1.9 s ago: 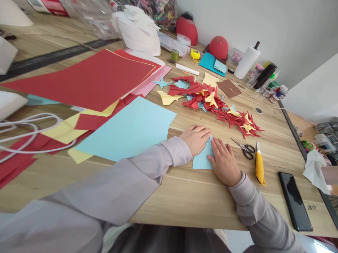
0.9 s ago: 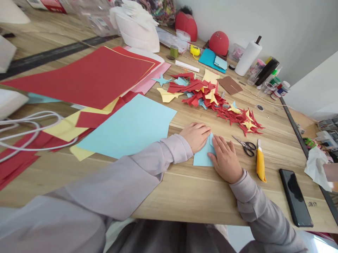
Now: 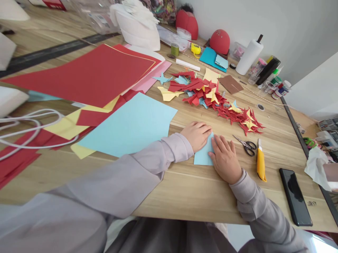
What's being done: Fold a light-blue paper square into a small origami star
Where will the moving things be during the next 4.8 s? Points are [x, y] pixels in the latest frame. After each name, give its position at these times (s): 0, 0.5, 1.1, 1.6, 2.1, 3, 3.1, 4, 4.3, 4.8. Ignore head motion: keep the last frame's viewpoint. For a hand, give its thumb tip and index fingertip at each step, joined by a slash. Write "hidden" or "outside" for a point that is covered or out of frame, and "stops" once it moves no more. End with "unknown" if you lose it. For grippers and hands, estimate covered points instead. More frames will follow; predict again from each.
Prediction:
left hand: [208, 137]/[212, 132] [208, 137]/[212, 132] [210, 148]/[212, 133] [210, 145]/[212, 132] [211, 141]/[213, 132] stops
right hand: [210, 152]/[210, 139] [211, 152]/[209, 140] [210, 152]/[210, 140] [210, 152]/[210, 140] [209, 152]/[210, 140] [209, 149]/[212, 135] [209, 149]/[211, 135] [211, 156]/[215, 145] [218, 168]/[220, 156] [212, 146]/[212, 137]

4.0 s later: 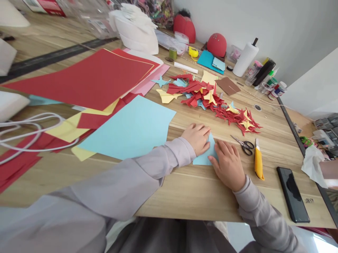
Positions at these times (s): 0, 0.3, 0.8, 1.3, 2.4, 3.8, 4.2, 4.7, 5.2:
right hand: [210, 156]/[213, 145] [216, 168]/[218, 156] [210, 146]/[211, 137] [208, 142]/[209, 135] [207, 136]/[207, 129] [205, 142]/[207, 135] [204, 142]/[207, 134] stops

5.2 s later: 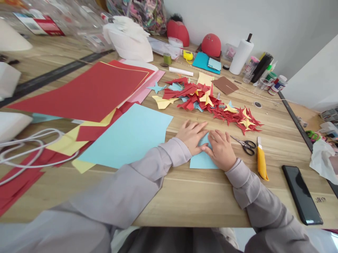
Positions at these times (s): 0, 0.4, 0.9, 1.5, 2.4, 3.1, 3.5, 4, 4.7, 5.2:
left hand: [207, 145]/[209, 132] [206, 145]/[209, 132] [201, 136]/[202, 131] [204, 139]/[203, 136] [201, 140]/[198, 137] [201, 136]/[200, 137] [201, 135]/[201, 138] [205, 136]/[207, 138] [206, 139]/[209, 135] [207, 140]/[210, 137]
right hand: [202, 146]/[206, 137] [202, 146]/[206, 137] [208, 143]/[207, 136] [208, 142]/[205, 139] [208, 142]/[205, 137] [209, 142]/[204, 137] [208, 142]/[204, 137] [209, 141]/[205, 137] [212, 139]/[208, 133] [212, 139]/[208, 133]

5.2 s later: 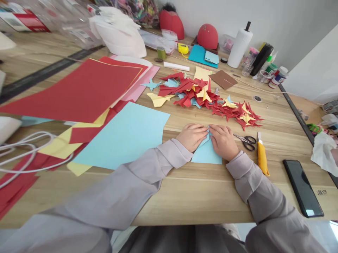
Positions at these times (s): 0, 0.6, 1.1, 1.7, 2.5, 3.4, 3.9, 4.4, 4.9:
right hand: [211, 136]/[207, 129] [211, 135]/[208, 127] [211, 135]/[209, 124] [211, 135]/[208, 125] [211, 135]/[207, 125] [211, 135]/[208, 125] [211, 135]/[211, 123] [210, 134]/[209, 125] [210, 135]/[208, 127]

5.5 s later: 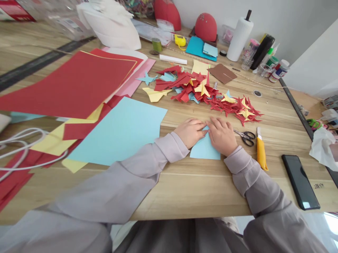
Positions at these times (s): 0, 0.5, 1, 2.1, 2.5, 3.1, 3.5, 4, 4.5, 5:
left hand: [207, 134]/[207, 133] [205, 136]/[203, 136] [196, 149]/[195, 150] [206, 132]/[205, 133] [205, 133]/[204, 132] [188, 156]/[195, 153] [196, 148]/[188, 153] [205, 129]/[206, 130] [200, 137]/[204, 137] [189, 153]/[191, 154]

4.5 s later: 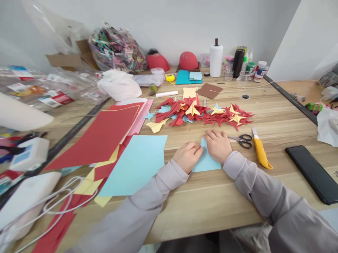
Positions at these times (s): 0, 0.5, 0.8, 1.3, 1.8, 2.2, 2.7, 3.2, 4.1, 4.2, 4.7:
small folded light-blue paper: [205, 159] [205, 158] [205, 158] [206, 161] [207, 167] [208, 168] [207, 170] [206, 175] [202, 172] [201, 173] [208, 160]
left hand: [199, 151]/[203, 150] [191, 169]/[194, 169] [203, 148]/[198, 147] [207, 145]/[204, 146] [206, 143]/[204, 143] [204, 142]/[202, 146] [208, 144]/[205, 146] [210, 148]/[206, 151] [206, 149]/[205, 152] [207, 149]/[206, 153] [202, 151]/[202, 153]
right hand: [207, 142]/[203, 137] [208, 141]/[203, 136] [207, 141]/[204, 134] [206, 140]/[210, 146] [201, 148]/[207, 152] [200, 151]/[211, 154] [201, 146]/[208, 150] [202, 143]/[210, 147] [203, 147]/[208, 148] [204, 147]/[208, 148] [213, 137]/[217, 139]

